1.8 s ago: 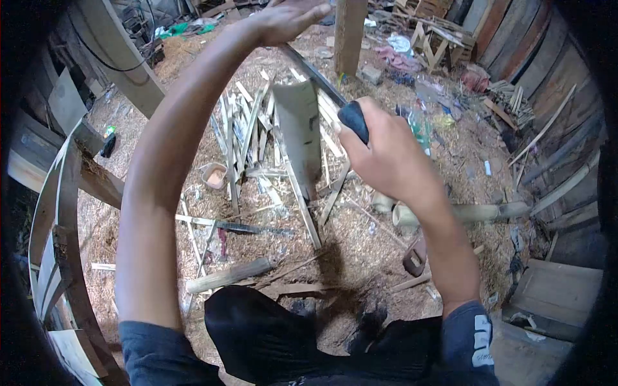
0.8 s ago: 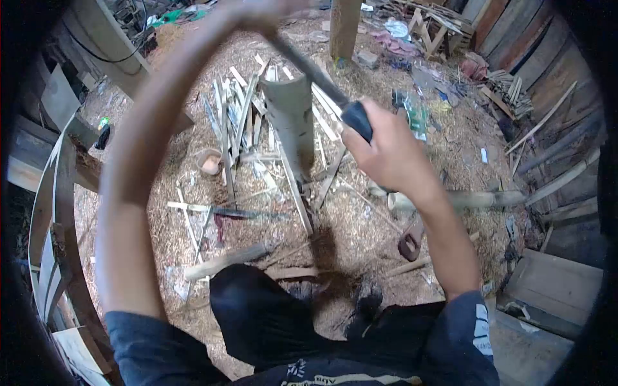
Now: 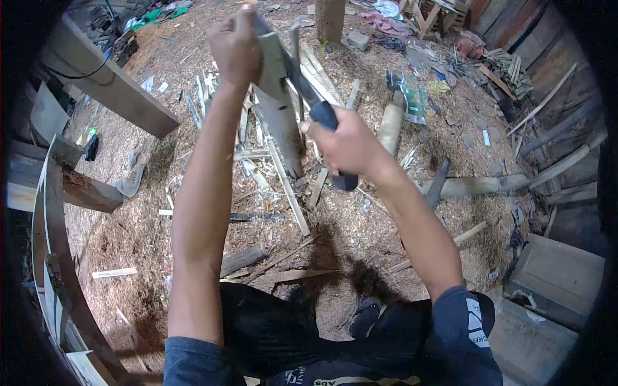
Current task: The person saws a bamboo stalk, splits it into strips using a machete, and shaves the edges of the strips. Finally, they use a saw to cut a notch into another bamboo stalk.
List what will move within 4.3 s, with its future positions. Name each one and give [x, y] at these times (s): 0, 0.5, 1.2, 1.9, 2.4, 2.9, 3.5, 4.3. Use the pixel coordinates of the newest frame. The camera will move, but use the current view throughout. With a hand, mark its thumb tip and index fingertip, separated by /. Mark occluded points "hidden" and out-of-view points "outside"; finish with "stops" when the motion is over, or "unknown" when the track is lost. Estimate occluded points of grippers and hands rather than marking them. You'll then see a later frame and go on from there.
machete with a black handle: [301, 83] [312, 186] [351, 85] [301, 63] [305, 60] [318, 69] [312, 89] [313, 95]
wide green split bamboo section: [280, 101] [270, 99] [276, 105] [288, 115] [287, 113] [292, 116] [278, 125] [288, 125]
left hand: [239, 8]/[243, 37] [226, 11]/[229, 39] [250, 57]/[244, 44] [280, 61]/[267, 58] unknown
right hand: [308, 131]/[317, 133] [315, 212]/[325, 210] [346, 128]/[345, 132] [309, 119]/[328, 124] [306, 117]/[327, 126] [325, 129]/[350, 131] [310, 132]/[329, 134] [309, 138]/[326, 143]

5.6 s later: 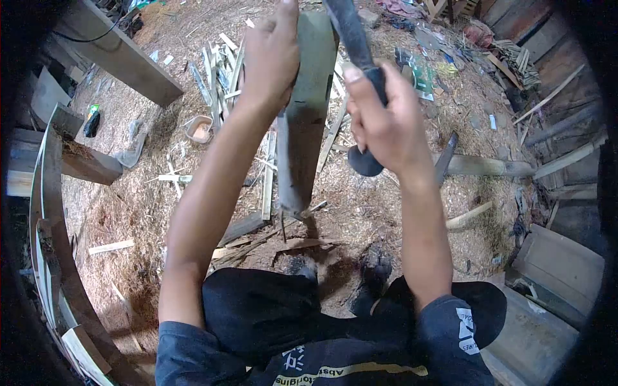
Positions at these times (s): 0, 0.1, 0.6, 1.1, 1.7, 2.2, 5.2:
machete with a black handle: [357, 46] [344, 52] [334, 63] [337, 64] [335, 69] [316, 71] [309, 68]
wide green split bamboo section: [307, 111] [308, 125] [306, 78] [297, 91] [301, 102] [295, 100] [290, 95]
left hand: [292, 2]/[314, 32] [290, 22]/[309, 51] [301, 50]/[295, 71] [259, 34]/[273, 58] [272, 57]/[284, 77] [259, 56]/[276, 71] outside
right hand: [346, 72]/[349, 82] [340, 86]/[350, 98] [333, 100]/[346, 107] [330, 104]/[339, 109] [329, 107]/[339, 112] [314, 112]/[330, 111] [318, 107]/[333, 112]

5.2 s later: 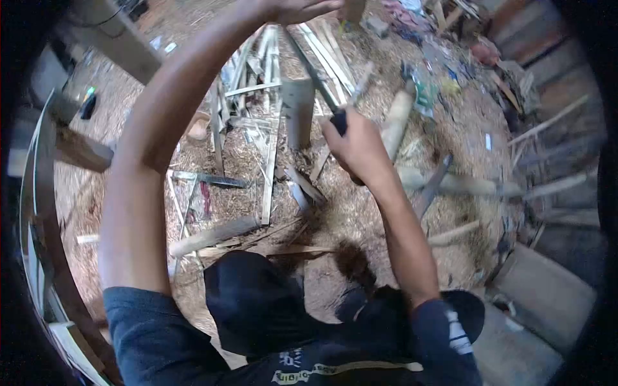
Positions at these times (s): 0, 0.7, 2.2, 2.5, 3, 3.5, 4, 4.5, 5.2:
machete with a black handle: [321, 85] [314, 98] [329, 163] [340, 138] [341, 100] [327, 92] [328, 91] [344, 94] hidden
wide green split bamboo section: [298, 111] [297, 110] [293, 122] [305, 126] [311, 128] [310, 131] [312, 131] [323, 127] hidden
left hand: [339, 7]/outside [293, 53]/[288, 58] [269, 80]/[275, 82] [290, 83]/[294, 88] [308, 101]/[310, 100] [310, 102]/[310, 101] [308, 101]/[309, 97] outside unknown
right hand: [326, 128]/[339, 132] [314, 132]/[327, 137] [326, 187]/[335, 194] [331, 166]/[339, 178] [334, 139]/[345, 134] [325, 135]/[339, 131] [330, 135]/[344, 139] [340, 134]/[352, 141] unknown

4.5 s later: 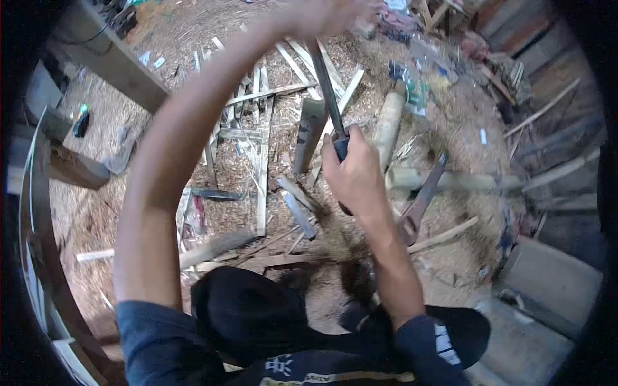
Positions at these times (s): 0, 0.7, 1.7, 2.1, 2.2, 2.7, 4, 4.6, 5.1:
machete with a black handle: [328, 96] hidden [303, 163] [302, 147] [307, 138] [301, 105] [253, 171] [283, 151] [321, 161]
wide green split bamboo section: [309, 133] hidden [285, 137] [284, 130] [283, 131] [291, 137] [306, 132] stops
pale curved bamboo slat: [216, 248] [216, 248] [216, 248] [216, 248] [216, 248] [216, 248] [204, 256] [227, 203] [260, 180]

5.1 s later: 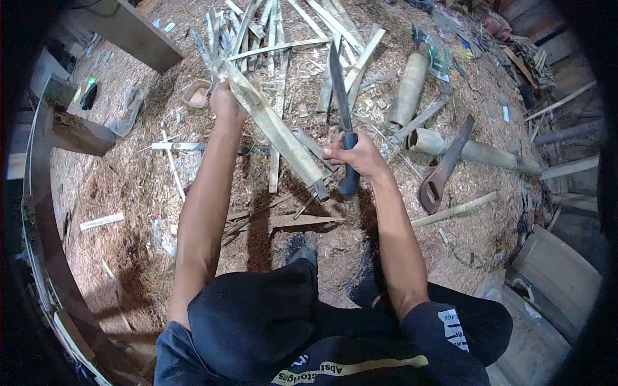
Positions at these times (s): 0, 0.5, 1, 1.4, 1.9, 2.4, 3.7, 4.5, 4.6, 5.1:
machete with a black handle: [342, 104] [361, 64] [376, 60] [369, 112] [360, 67] [329, 26] hidden [325, 112] [325, 114] [350, 75]
pale curved bamboo slat: [272, 125] [296, 116] [262, 66] [283, 69] [316, 69] [317, 70] hidden [315, 53] [313, 59] [303, 63]
narrow blue-grey bamboo strip: hidden hidden hidden [337, 73] [345, 44] stops
narrow yellowish bamboo strip: hidden hidden hidden hidden hidden hidden hidden [323, 81] [325, 80] [383, 82]
left hand: [225, 80]/[235, 73] [236, 95]/[215, 91] [264, 52]/[264, 50] [278, 51]/[277, 50] [314, 61]/[313, 55] [318, 73]/[318, 66] unknown
right hand: [325, 153]/[335, 148] [343, 118]/[358, 108] [355, 90]/[364, 103] [348, 148]/[361, 156] [352, 101]/[358, 113] [327, 62]/[341, 70] unknown

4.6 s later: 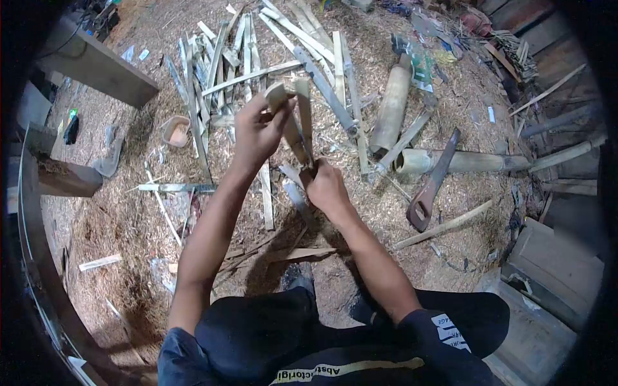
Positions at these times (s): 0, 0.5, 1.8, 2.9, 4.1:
machete with a black handle: [308, 152] [331, 116] [305, 100] [336, 127] [345, 111]
pale curved bamboo slat: [290, 127] [284, 127] [302, 139] [290, 146] [289, 151]
narrow yellowish bamboo strip: [305, 116] [367, 119] stops
left hand: [291, 106]/[289, 94] [289, 110]/[288, 104] [306, 127]/[306, 121] [297, 150]/[287, 149] [293, 142]/[290, 142]
right hand: [304, 172]/[314, 171] [325, 155]/[330, 165] [308, 155]/[322, 154] [326, 149]/[338, 150] [327, 135]/[337, 136]

